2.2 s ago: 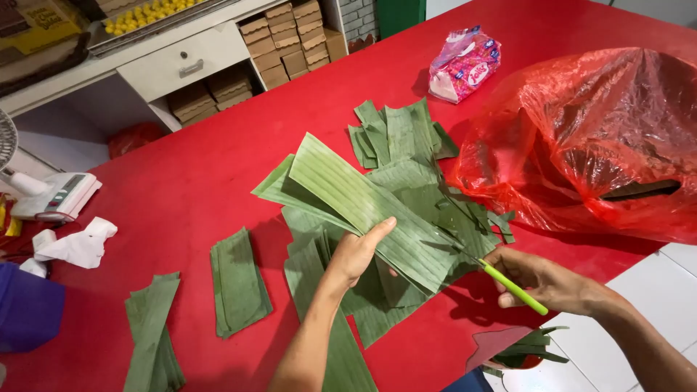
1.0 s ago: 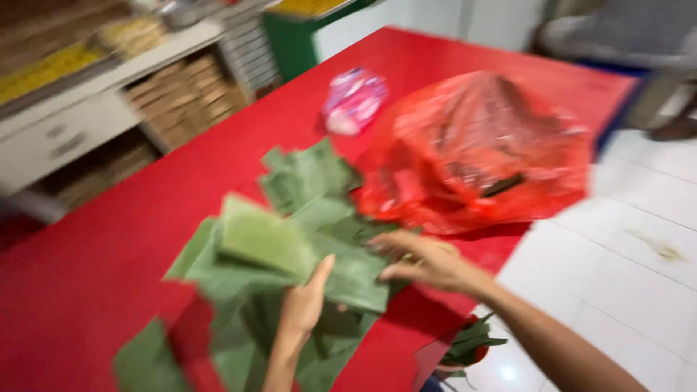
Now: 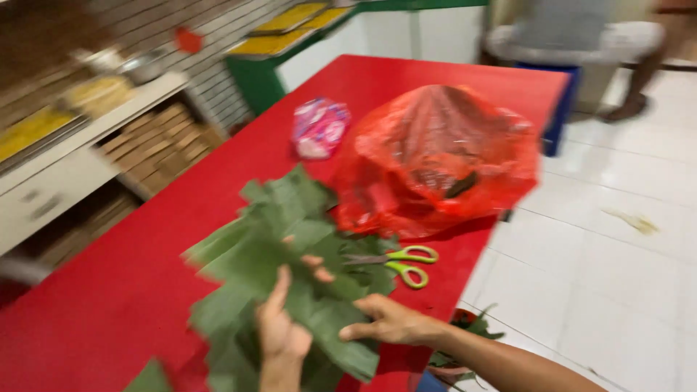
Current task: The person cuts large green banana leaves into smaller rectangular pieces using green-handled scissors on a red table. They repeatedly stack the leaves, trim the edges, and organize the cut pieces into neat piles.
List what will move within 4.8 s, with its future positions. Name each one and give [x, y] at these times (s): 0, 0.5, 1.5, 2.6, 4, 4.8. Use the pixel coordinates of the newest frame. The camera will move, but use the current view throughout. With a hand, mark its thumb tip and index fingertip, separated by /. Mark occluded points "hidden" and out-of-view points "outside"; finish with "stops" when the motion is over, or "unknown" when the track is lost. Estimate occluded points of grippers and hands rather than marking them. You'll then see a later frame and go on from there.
bunch of long banana leaf strips: [289, 289] [225, 321] outside outside outside [197, 375]
left hand: [285, 268]/[289, 244] [204, 346]/[245, 313] outside outside outside/[192, 376] [193, 390]/[200, 362]
right hand: [343, 335]/[350, 335] [306, 381]/[290, 372] outside [297, 340]/[306, 320] outside outside

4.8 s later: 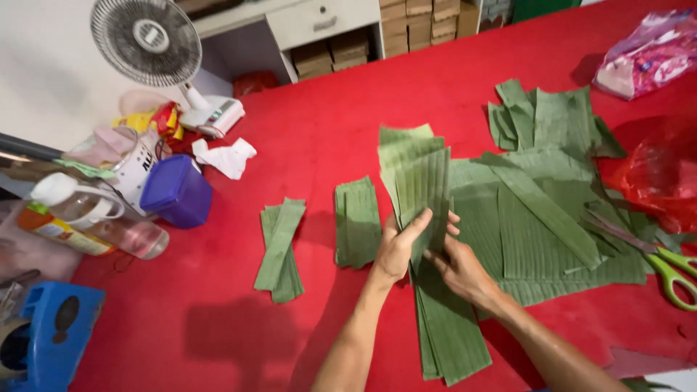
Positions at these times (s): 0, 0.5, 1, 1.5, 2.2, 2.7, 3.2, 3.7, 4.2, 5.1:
green-handled scissors: [651, 254] [651, 254] [651, 254] [693, 245] [642, 271] [664, 277] [667, 273] [647, 270] [617, 270] [533, 252]
bunch of long banana leaf strips: [420, 205] [439, 195] [478, 206] [516, 215] [570, 230] [587, 235] [579, 234] [561, 248] [512, 290] [485, 278]
left hand: [441, 211]/[445, 196] [438, 196]/[438, 191] [474, 203]/[475, 187] [513, 208]/[512, 213] [570, 222]/[563, 232] [594, 227]/[566, 235] [596, 220]/[601, 227] [587, 233]/[591, 238] [559, 255]/[558, 259] [492, 229]/[483, 226]
right hand: [429, 257]/[428, 251] [445, 272]/[440, 262] [603, 265]/[601, 243] outside [637, 311]/[612, 265] [648, 315]/[632, 290] [648, 307]/[651, 299] [627, 303]/[635, 298] [606, 309]/[598, 289] [563, 240]/[564, 200]

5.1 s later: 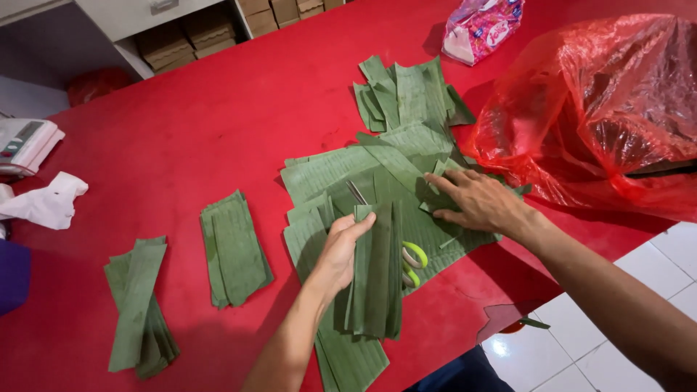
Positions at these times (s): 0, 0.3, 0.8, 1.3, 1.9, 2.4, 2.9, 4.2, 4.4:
bunch of long banana leaf strips: [375, 270] [374, 271] [363, 272] [354, 278] [366, 260] [394, 247] [314, 241] [303, 264] [303, 264]
stack of short banana leaf rectangles: [234, 249] [234, 249] [234, 249] [234, 249] [234, 249] [234, 249] [234, 249] [200, 247] [206, 260]
bunch of small banana leaf offcuts: [442, 187] [452, 184] [498, 166] [570, 318] hidden hidden hidden hidden hidden
left hand: [371, 220]/[365, 217] [364, 220]/[357, 222] [366, 216]/[345, 219] [354, 225]/[330, 226] [358, 210]/[340, 211] [370, 203]/[363, 228] [228, 228]/[247, 219] [185, 246]/[168, 235] [187, 249]/[179, 242]
right hand: [434, 215]/[429, 175] [441, 211]/[427, 188] [519, 176]/[507, 159] [585, 317]/[578, 304] [463, 312]/[455, 279] [443, 228]/[441, 200] [299, 230]/[322, 220] [191, 233]/[181, 215] [185, 218]/[174, 218]

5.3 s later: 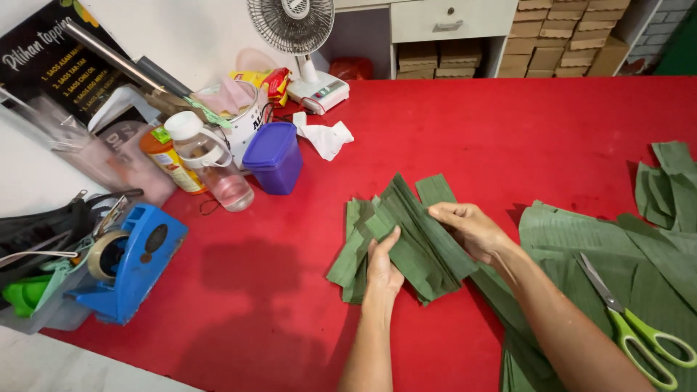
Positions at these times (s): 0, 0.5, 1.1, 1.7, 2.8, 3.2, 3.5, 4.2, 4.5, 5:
stack of short banana leaf rectangles: [419, 240] [416, 238] [415, 228] [406, 240] [405, 239] [406, 237] [404, 237] [401, 237] [403, 241] [409, 236]
left hand: [401, 223]/[390, 226] [397, 221]/[387, 219] [390, 233]/[377, 237] [391, 222]/[377, 222] [396, 220]/[382, 221] [392, 223]/[375, 223] [388, 228]/[374, 227] [390, 227]/[379, 225] stops
right hand: [431, 214]/[423, 217] [425, 212]/[423, 209] [446, 187]/[444, 193] [415, 211]/[412, 212] [421, 219]/[431, 225] [420, 208]/[429, 215] [440, 191]/[447, 186] [426, 210]/[422, 212] [417, 214]/[415, 215] [424, 215]/[438, 218]

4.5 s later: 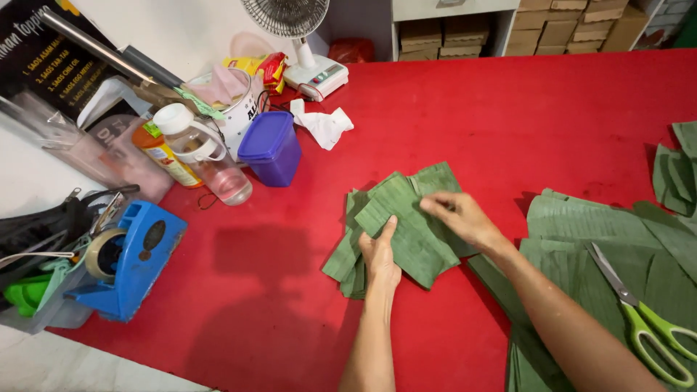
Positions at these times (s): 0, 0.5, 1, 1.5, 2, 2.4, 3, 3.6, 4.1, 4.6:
bunch of long banana leaf strips: [501, 294] [501, 294] [501, 294] [501, 294] [501, 294] [501, 294] [501, 294] [565, 338] [675, 335] [501, 300]
stack of short banana leaf rectangles: [407, 230] [413, 225] [409, 228] [418, 226] [442, 209] [435, 208] [452, 185] stops
left hand: [396, 217]/[383, 213] [396, 218]/[383, 215] [396, 218]/[381, 213] [382, 215]/[378, 223] [416, 218]/[411, 225] [415, 215]/[410, 211] [381, 213]/[389, 212] [408, 225]/[428, 217] [424, 222]/[440, 225] [440, 227]/[449, 223]
right hand: [421, 202]/[419, 203] [429, 202]/[443, 205] [423, 200]/[428, 200] [418, 214]/[422, 215] [442, 211]/[461, 203] [434, 211]/[448, 185] [496, 233]/[509, 210] [498, 308]/[529, 270] [517, 272]/[526, 247] [449, 259]/[465, 223]

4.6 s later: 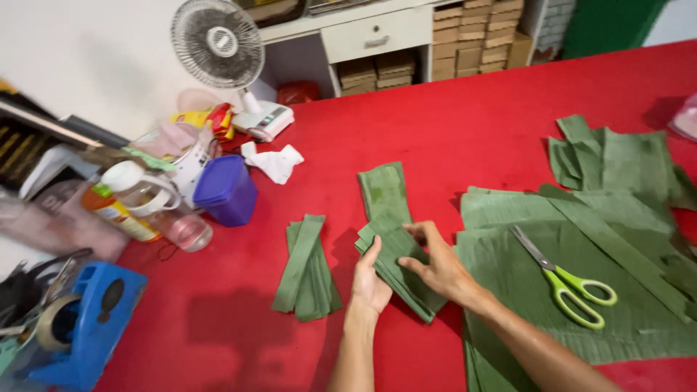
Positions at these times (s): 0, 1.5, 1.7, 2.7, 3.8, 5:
bunch of long banana leaf strips: [403, 270] [346, 241] [371, 245] [377, 245] [383, 249] [427, 271]
left hand: [384, 234]/[393, 229] [365, 235]/[351, 229] [398, 247]/[380, 231] [374, 230]/[370, 231] [378, 236]/[362, 225] [411, 254]/[379, 234]
right hand: [399, 262]/[406, 228] [404, 234]/[417, 216] [385, 237]/[398, 245] [398, 222]/[400, 227] [412, 227]/[424, 244] [556, 249]/[555, 234]

